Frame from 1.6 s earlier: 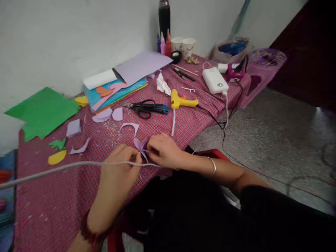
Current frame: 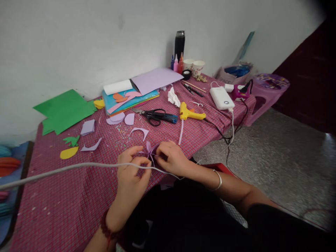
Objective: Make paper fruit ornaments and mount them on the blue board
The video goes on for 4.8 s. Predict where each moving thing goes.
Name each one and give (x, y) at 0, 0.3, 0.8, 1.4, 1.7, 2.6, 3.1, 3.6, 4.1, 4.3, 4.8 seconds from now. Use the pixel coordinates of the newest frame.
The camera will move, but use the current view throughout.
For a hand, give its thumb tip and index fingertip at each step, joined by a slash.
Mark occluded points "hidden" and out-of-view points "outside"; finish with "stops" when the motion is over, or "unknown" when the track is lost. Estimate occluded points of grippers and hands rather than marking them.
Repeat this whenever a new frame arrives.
purple paper fruit ornament: (150, 153) (150, 149) (149, 145) (148, 147) (148, 148) (152, 163) stops
small green paper stem: (151, 161) (151, 162) (145, 163) (133, 165) (136, 165) (106, 143) (113, 148) (116, 148) (113, 146) (113, 145) (110, 144)
large lavender paper sheet: (155, 79) (155, 79) (155, 79) (155, 79) (155, 79) (155, 79) (156, 73) (160, 71) (157, 71) (160, 68) (166, 72)
black smartphone: (134, 85) (134, 85) (134, 85) (134, 85) (134, 85) (134, 85) (134, 85) (136, 82) (132, 77) (135, 72) (147, 81)
left hand: (147, 161)/(148, 163) (134, 172)/(135, 171) (153, 168)/(153, 165) (139, 164)/(135, 163) (143, 161)/(136, 160) (111, 145)/(109, 145) (115, 150)/(115, 152) (117, 151)/(118, 152) (117, 148)/(118, 152) (117, 148)/(118, 151) (114, 146)/(113, 148)
right hand: (156, 156)/(158, 158) (157, 152)/(160, 154) (157, 150)/(159, 151) (157, 151)/(159, 152) (157, 155)/(158, 156) (150, 100)/(147, 98) (145, 87)/(146, 89) (136, 90)/(145, 85) (136, 84)/(139, 80) (138, 79)/(140, 74) (155, 82)/(154, 81)

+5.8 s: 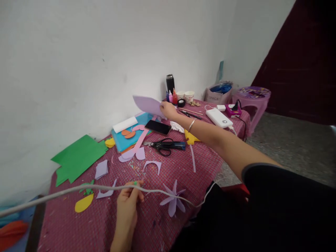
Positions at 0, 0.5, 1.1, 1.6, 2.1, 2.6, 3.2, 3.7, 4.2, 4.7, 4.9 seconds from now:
purple paper fruit ornament: (173, 198) (173, 198) (173, 198) (183, 187) (133, 179) (138, 179) (141, 182) (140, 185) (141, 187) stops
small green paper stem: (135, 183) (130, 185) (136, 189) (136, 189) (135, 189) (135, 189) hidden hidden (116, 190) (123, 186) (124, 188)
large lavender paper sheet: (150, 106) (130, 123) (99, 147) stops
left hand: (141, 184)/(140, 184) (134, 182)/(134, 185) (142, 191)/(142, 192) (185, 199)/(189, 198) (129, 190)/(125, 192) (136, 189)/(136, 189) (136, 191)/(137, 192) (138, 193)/(138, 194) (121, 191)/(118, 191) (130, 186)/(126, 184) (130, 189)/(128, 188)

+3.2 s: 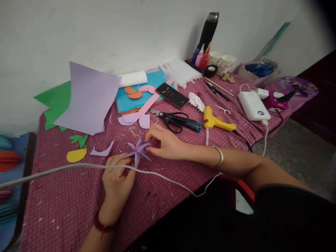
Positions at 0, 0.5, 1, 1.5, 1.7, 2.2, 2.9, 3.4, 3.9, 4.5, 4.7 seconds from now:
purple paper fruit ornament: (139, 150) (137, 153) (138, 155) (137, 155) (136, 156) stops
small green paper stem: hidden hidden (110, 157) (120, 153) (121, 156) (128, 156) (131, 155) (128, 158) (127, 159) (130, 161) (132, 163)
left hand: (134, 161)/(135, 162) (135, 162)/(135, 163) (117, 160)/(114, 159) (128, 156)/(124, 152) (128, 159)/(125, 156) (133, 158)/(130, 157) (132, 158)/(132, 158) (132, 160)/(130, 158) (132, 159)/(129, 159) (135, 162)/(134, 160) (136, 164)/(137, 161)
right hand: (148, 148)/(147, 144) (149, 150)/(150, 152) (147, 154)/(148, 154) stops

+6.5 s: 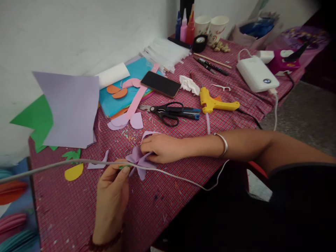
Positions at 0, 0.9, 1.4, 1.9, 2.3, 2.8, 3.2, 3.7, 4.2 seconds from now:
purple paper fruit ornament: (140, 162) (139, 163) (138, 163) (138, 163) (138, 163) (135, 167) (131, 176) (131, 176) (137, 163)
small green paper stem: (122, 167) (132, 166) (128, 170) (126, 171) (116, 176) (111, 173) (129, 169) (130, 170) (133, 141)
left hand: (130, 166)/(127, 162) (133, 167)/(133, 169) (132, 170)/(134, 171) (131, 171)/(133, 173) (125, 170)/(123, 176) (123, 168)/(121, 168) (127, 171)/(130, 163) (130, 173)/(130, 177) (135, 168)/(130, 162)
right hand: (146, 158)/(149, 158) (147, 159)/(148, 159) (147, 159)/(149, 159) (147, 158)/(149, 160) (147, 158)/(148, 159) (146, 163)/(143, 161) (130, 173)/(136, 167) (132, 177)/(131, 171) (133, 147)/(139, 142)

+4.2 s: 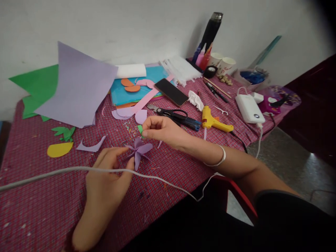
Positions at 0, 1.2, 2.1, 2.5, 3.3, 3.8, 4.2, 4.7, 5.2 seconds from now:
purple paper fruit ornament: (139, 150) (142, 159) (139, 155) (144, 157) (142, 157) (141, 159) (138, 158) stops
small green paper stem: (141, 130) (141, 139) (140, 146) (141, 142) (140, 143) (139, 145) (138, 146) (141, 145) (142, 145)
left hand: (132, 158)/(128, 150) (134, 159)/(134, 159) (133, 155)/(130, 160) (137, 161)/(140, 160) (136, 158)/(134, 164) stops
right hand: (140, 135)/(145, 133) (141, 146)/(145, 142) (143, 151)/(146, 151) (143, 148)/(146, 145) (143, 146)/(146, 148) (142, 148)/(146, 151) stops

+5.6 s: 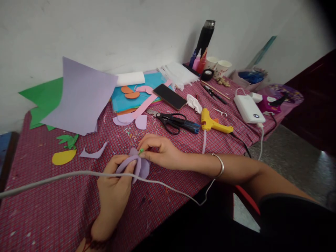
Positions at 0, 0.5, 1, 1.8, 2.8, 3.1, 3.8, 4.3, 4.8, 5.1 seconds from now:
purple paper fruit ornament: (136, 165) (139, 169) (135, 172) (146, 182) (142, 177) (144, 179) (142, 164) stops
small green paper stem: (141, 150) (140, 152) (127, 156) (149, 162) hidden hidden (136, 158) (138, 156) stops
left hand: (135, 161)/(134, 161) (136, 162)/(137, 166) (129, 163)/(128, 167) (143, 170)/(144, 170) (143, 166)/(143, 171) (144, 168)/(145, 172) (136, 164)/(137, 168) (122, 159)/(122, 158) (65, 145)/(65, 143) unknown
right hand: (138, 156)/(142, 158) (137, 158)/(142, 159) (140, 160)/(137, 156) (150, 168)/(149, 165) (146, 163)/(149, 164) (147, 165)/(149, 166) (143, 158)/(146, 163) stops

